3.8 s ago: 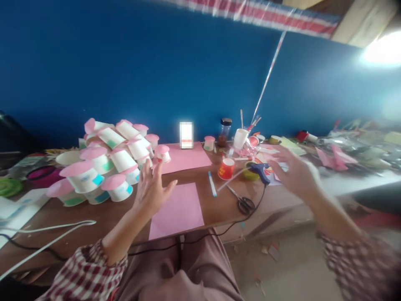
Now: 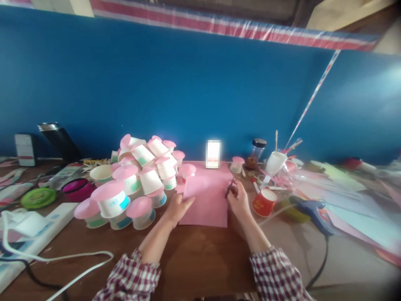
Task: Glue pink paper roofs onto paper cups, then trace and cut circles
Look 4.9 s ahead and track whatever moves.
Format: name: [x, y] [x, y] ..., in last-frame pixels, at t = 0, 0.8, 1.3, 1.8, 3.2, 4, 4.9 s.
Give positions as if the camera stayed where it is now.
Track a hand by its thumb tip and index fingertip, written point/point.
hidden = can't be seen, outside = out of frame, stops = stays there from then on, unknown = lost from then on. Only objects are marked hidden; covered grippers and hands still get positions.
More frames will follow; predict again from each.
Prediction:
black-handled scissors: [231, 187] [211, 208] [208, 207] [208, 207] [208, 207] stops
pink paper sheet: [206, 200] [189, 168] [194, 173] [195, 173] [196, 174] [199, 181] [197, 181]
left hand: [196, 196]/[195, 197] [179, 170]/[176, 172] [185, 173]/[183, 178] [186, 174]/[184, 178] [186, 174]/[185, 177] [194, 178]/[192, 178] [191, 177]/[189, 177]
right hand: [227, 189]/[229, 180] [206, 214]/[203, 204] [205, 214]/[202, 204] [205, 213]/[203, 204] [206, 211]/[204, 203] [206, 210]/[209, 212] [207, 210]/[209, 210]

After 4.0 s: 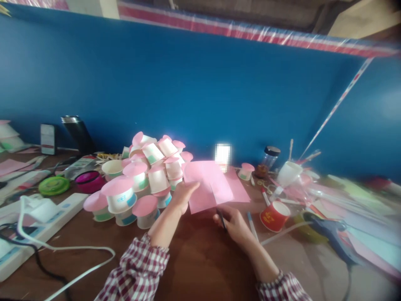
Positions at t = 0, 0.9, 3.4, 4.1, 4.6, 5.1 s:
pink paper sheet: [207, 185] [204, 185] hidden [212, 195] stops
right hand: [213, 218]/[216, 219] [214, 217]/[215, 218] [222, 209]/[219, 219] [221, 209]/[220, 218] [219, 210]/[220, 217] [218, 211]/[221, 219]

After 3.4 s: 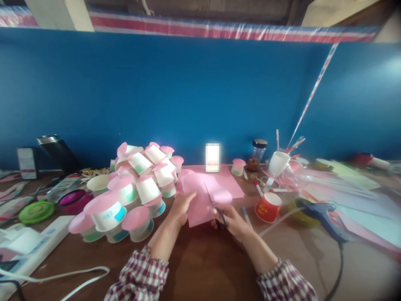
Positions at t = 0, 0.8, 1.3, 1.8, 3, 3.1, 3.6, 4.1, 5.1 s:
pink paper sheet: hidden [203, 197] [203, 196] [201, 197] [203, 201] [203, 201] [203, 201] [202, 202] [203, 207]

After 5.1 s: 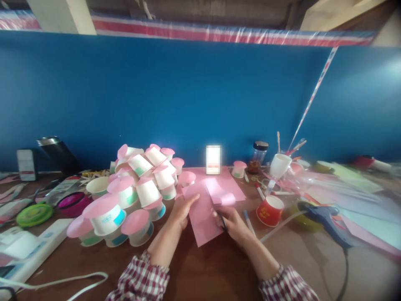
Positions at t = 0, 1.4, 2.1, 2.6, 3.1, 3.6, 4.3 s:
black-handled scissors: [217, 212] [217, 210] [218, 210] [223, 206] [225, 207] [234, 202] [213, 218]
pink paper sheet: [204, 211] [204, 213] [204, 214] [202, 212] [206, 210] [211, 206] [190, 183]
left hand: [200, 193]/[198, 191] [201, 194]/[200, 191] [204, 196]/[203, 194] [202, 195]/[201, 194] [201, 195]/[200, 194] [198, 199]/[193, 196] [185, 188]/[181, 187]
right hand: [212, 214]/[214, 221] [211, 217]/[209, 216] [212, 214]/[210, 212] [217, 205]/[215, 209] [217, 209]/[217, 199] [227, 199]/[227, 193] [207, 224]/[206, 215]

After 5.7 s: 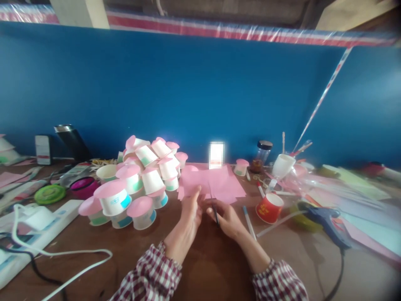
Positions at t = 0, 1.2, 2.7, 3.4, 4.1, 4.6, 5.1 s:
black-handled scissors: [214, 207] [213, 206] [219, 205] [235, 195] [240, 196] [236, 195] [214, 207]
pink paper sheet: [206, 183] [205, 184] [217, 188] [223, 192] [222, 192] [207, 175] hidden
small pink paper square: hidden hidden hidden [196, 202] [200, 212] stops
left hand: [201, 186]/[199, 188] [201, 188]/[198, 190] [212, 193]/[209, 197] [197, 202]/[188, 193] [220, 202]/[223, 206] [198, 178]/[195, 176] unknown
right hand: [207, 210]/[205, 203] [208, 210]/[206, 203] [213, 206]/[211, 205] [229, 191]/[228, 196] [235, 190]/[233, 192] [230, 191]/[228, 192] [209, 212]/[207, 208]

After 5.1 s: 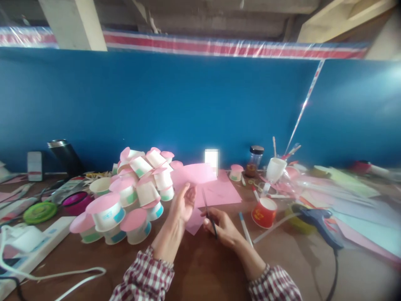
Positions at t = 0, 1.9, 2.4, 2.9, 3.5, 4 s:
right hand: [203, 221]/[202, 217] [206, 216]/[204, 216] [206, 216]/[205, 218] [205, 215]/[206, 219] [205, 215]/[207, 217] [207, 214]/[210, 219]

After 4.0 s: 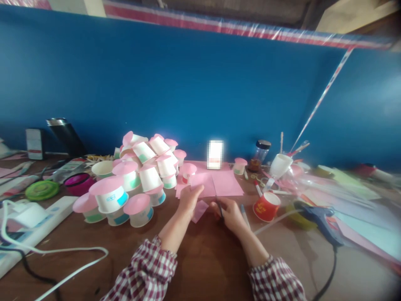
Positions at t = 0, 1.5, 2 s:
black-handled scissors: [218, 202] [229, 194] [231, 194]
pink paper sheet: [211, 183] [219, 187] [210, 203]
right hand: [211, 204]/[213, 209] [223, 192]/[221, 195] [220, 195]/[223, 188]

